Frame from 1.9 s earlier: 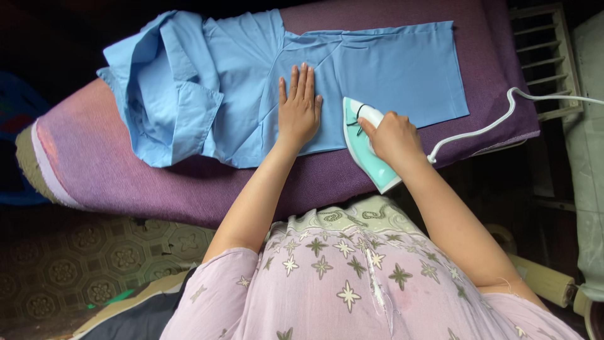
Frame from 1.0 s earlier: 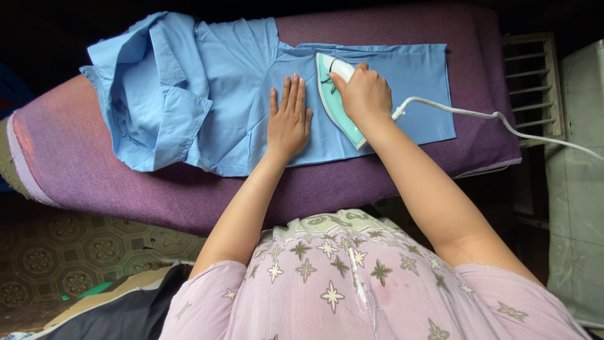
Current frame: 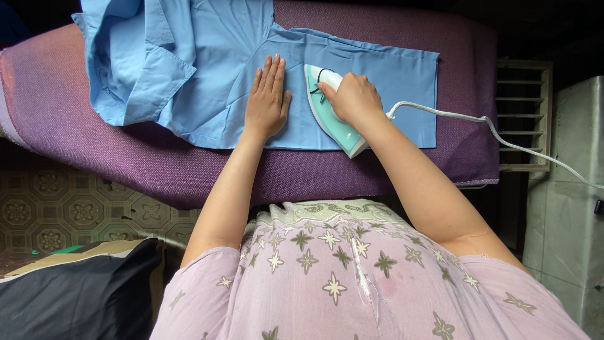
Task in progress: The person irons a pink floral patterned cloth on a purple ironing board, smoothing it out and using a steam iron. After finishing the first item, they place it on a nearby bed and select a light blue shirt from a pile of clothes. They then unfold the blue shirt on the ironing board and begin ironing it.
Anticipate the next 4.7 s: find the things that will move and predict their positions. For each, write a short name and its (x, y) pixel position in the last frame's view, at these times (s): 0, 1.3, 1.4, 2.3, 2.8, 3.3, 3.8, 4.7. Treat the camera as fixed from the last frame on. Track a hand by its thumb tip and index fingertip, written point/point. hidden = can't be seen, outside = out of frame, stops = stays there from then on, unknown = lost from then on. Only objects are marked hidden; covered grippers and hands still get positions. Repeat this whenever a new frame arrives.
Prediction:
teal and white iron: (335, 109) (333, 146) (332, 145) (322, 97) (333, 70) (364, 63) (332, 56) (286, 67)
left hand: (289, 91)/(280, 59) (285, 91)/(279, 61) (285, 91)/(279, 61) (286, 91)/(281, 64) (286, 91)/(281, 63) (287, 94)/(274, 66) (295, 122)/(241, 91) (270, 146)/(205, 122)
right hand: (319, 86)/(344, 94) (331, 136)/(339, 111) (329, 134)/(337, 107) (320, 77)/(344, 71) (330, 51)/(349, 48) (356, 60)/(376, 44) (314, 58)/(338, 34) (272, 81)/(288, 49)

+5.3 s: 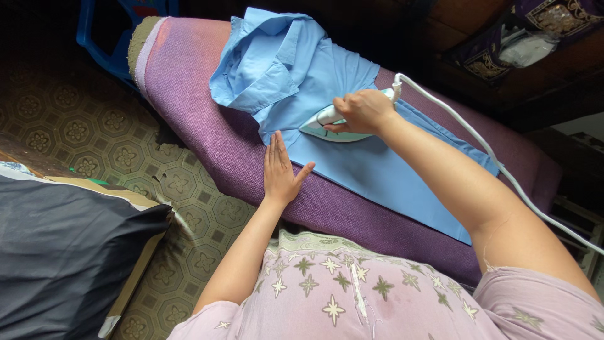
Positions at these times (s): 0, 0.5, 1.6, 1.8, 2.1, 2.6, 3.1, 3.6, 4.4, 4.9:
teal and white iron: (343, 123) (344, 124) (359, 122) (354, 122) (344, 122) (318, 126) (361, 110) (338, 121) (351, 119) (369, 147)
right hand: (326, 129)/(349, 110) (325, 103)/(347, 116) (341, 109)/(363, 117) (336, 109)/(359, 118) (324, 110)/(347, 117) (297, 126)/(324, 124) (345, 99)/(368, 103) (319, 114)/(339, 116) (336, 93)/(355, 103) (362, 113)/(377, 129)

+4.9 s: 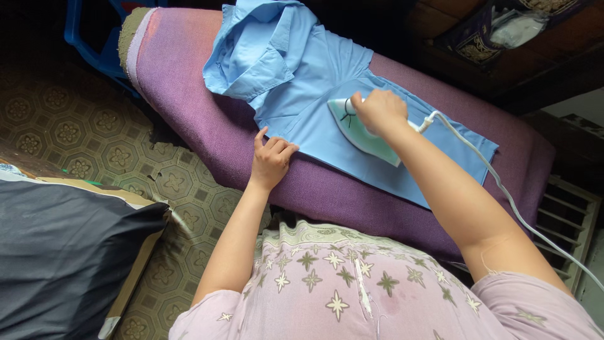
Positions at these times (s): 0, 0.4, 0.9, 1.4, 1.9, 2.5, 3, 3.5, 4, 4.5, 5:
teal and white iron: (365, 129) (354, 167) (391, 131) (379, 141) (387, 153) (378, 172) (351, 144) (319, 129) (320, 124) (332, 115) (363, 109)
left hand: (291, 148)/(296, 148) (289, 153)/(295, 151) (312, 159)/(317, 156) (301, 162)/(304, 160) (284, 148)/(295, 122) (270, 131)/(278, 132) (264, 129)/(270, 132) stops
right hand: (357, 95)/(373, 112) (338, 146)/(360, 159) (386, 97)/(405, 117) (370, 110)/(390, 130) (377, 130)/(398, 146) (367, 150)/(387, 167) (335, 124)/(358, 138) (297, 111)/(322, 124) (298, 105)/(322, 120) (313, 91)/(333, 106) (353, 78)/(369, 96)

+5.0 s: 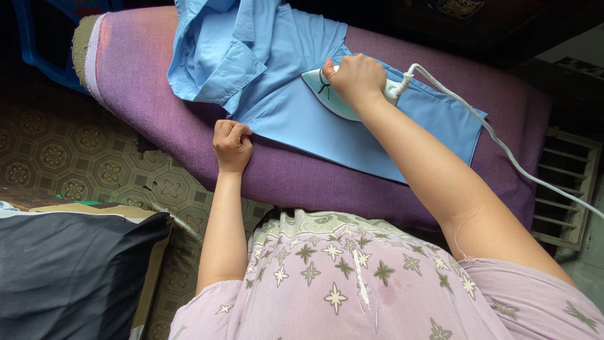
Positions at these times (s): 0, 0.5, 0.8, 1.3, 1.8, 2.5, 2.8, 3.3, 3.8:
teal and white iron: (343, 93) (380, 94) (391, 98) (426, 113) (461, 142) (458, 129) (430, 110) (401, 87) (395, 117)
light blue shirt: (289, 83) (291, 81) (294, 80) (294, 80) (294, 80) (281, 77) (278, 75) (270, 74) (274, 70)
left hand: (242, 130)/(246, 134) (250, 133)/(253, 131) (298, 127)/(297, 116) (352, 131)/(341, 90) (376, 91)/(378, 63) (359, 56)/(351, 50) (353, 51)/(349, 50) (346, 45)/(352, 47) (352, 43)/(354, 48)
right hand: (327, 61)/(348, 77) (371, 58)/(389, 79) (384, 60)/(401, 81) (427, 73)/(439, 98) (460, 112)/(475, 137) (458, 96)/(470, 120) (426, 80)/(441, 105) (393, 53)/(410, 71) (375, 99)/(398, 113)

